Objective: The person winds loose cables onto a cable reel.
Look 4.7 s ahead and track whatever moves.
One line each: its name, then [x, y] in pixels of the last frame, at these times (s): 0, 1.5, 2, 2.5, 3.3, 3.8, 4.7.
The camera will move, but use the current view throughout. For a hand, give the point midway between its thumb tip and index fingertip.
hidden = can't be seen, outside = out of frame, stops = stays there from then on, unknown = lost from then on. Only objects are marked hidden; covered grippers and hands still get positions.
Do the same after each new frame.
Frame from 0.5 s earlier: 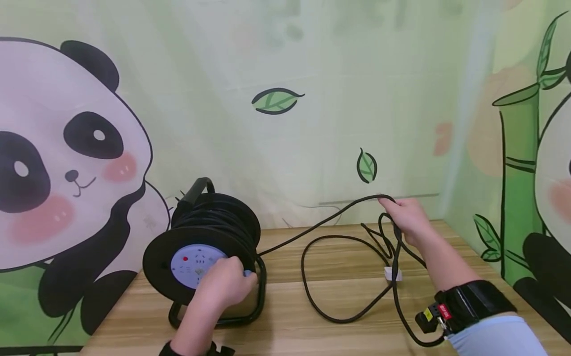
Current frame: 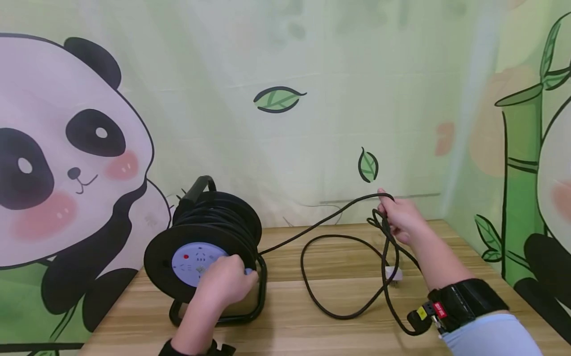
black cable with white plug: [371, 245] hidden [381, 241] [382, 242] [382, 241] [381, 240] [376, 238]
left hand: [246, 272] [248, 274] [247, 273] [249, 276] [249, 275] [249, 276] [241, 284]

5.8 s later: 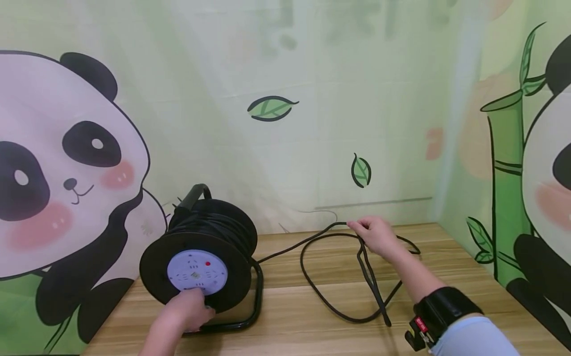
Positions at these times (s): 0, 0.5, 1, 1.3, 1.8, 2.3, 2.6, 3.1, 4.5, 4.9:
black cable with white plug: [360, 253] [356, 259] [347, 262] [336, 268] [324, 271] [310, 275] [301, 275] [288, 280] [320, 282] [328, 262]
left hand: [212, 303] [200, 305] [186, 305] [176, 302] [163, 292] [157, 279] [157, 269] [168, 253] [172, 253] [175, 252]
right hand: [347, 225] [341, 230] [332, 236] [323, 242] [312, 248] [298, 253] [289, 254] [277, 257] [302, 250] [306, 237]

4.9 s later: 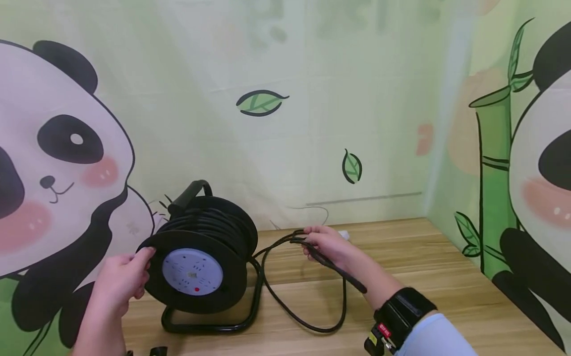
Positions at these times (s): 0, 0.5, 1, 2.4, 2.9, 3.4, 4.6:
black cable with white plug: [319, 259] [311, 270] [323, 266] [379, 256] [404, 255] [406, 259] [399, 267]
left hand: [161, 252] [162, 253] [161, 254] [159, 254] [160, 253] [162, 249] [172, 240]
right hand: [297, 234] [297, 238] [315, 244] [393, 197] [408, 193] [403, 199] [392, 210]

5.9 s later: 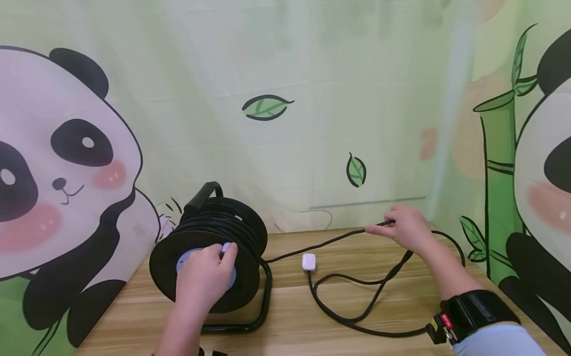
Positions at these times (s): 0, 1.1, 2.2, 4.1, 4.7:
black cable with white plug: [388, 277] [370, 281] [348, 283] [336, 283] [353, 279]
left hand: [231, 250] [249, 273] [241, 295] [208, 308] [210, 309]
right hand: [370, 226] [346, 238] [309, 238] [292, 237] [317, 237]

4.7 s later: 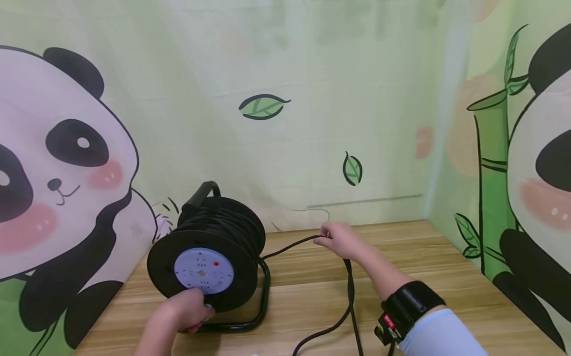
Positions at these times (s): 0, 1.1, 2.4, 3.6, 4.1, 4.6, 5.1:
black cable with white plug: [350, 277] [346, 225] [364, 256] [368, 235] [358, 235] [359, 228] [360, 230]
right hand: [315, 236] [339, 224] [337, 212] [365, 208] [364, 206] [364, 206] [372, 204]

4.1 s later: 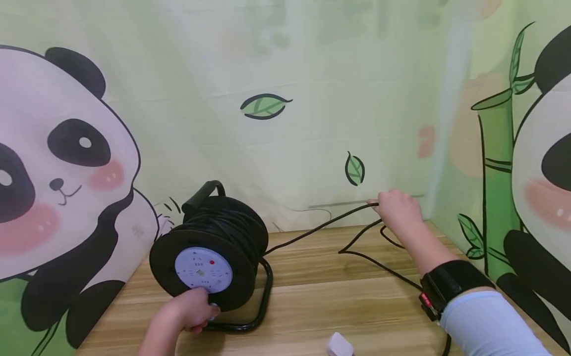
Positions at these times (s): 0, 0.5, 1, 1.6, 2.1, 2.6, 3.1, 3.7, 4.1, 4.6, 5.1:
black cable with white plug: [360, 235] [361, 228] [362, 231] [362, 237] [359, 245] [352, 249] [335, 254] [306, 257] [344, 258] [345, 259] [321, 285]
left hand: [214, 306] [215, 307] [213, 306] [205, 304] [192, 298] [178, 288] [170, 272] [170, 247] [176, 240] [179, 236] [180, 236]
right hand: [366, 206] [366, 206] [375, 205] [371, 217] [361, 229] [349, 238] [329, 244] [303, 251] [289, 253] [279, 251] [296, 271]

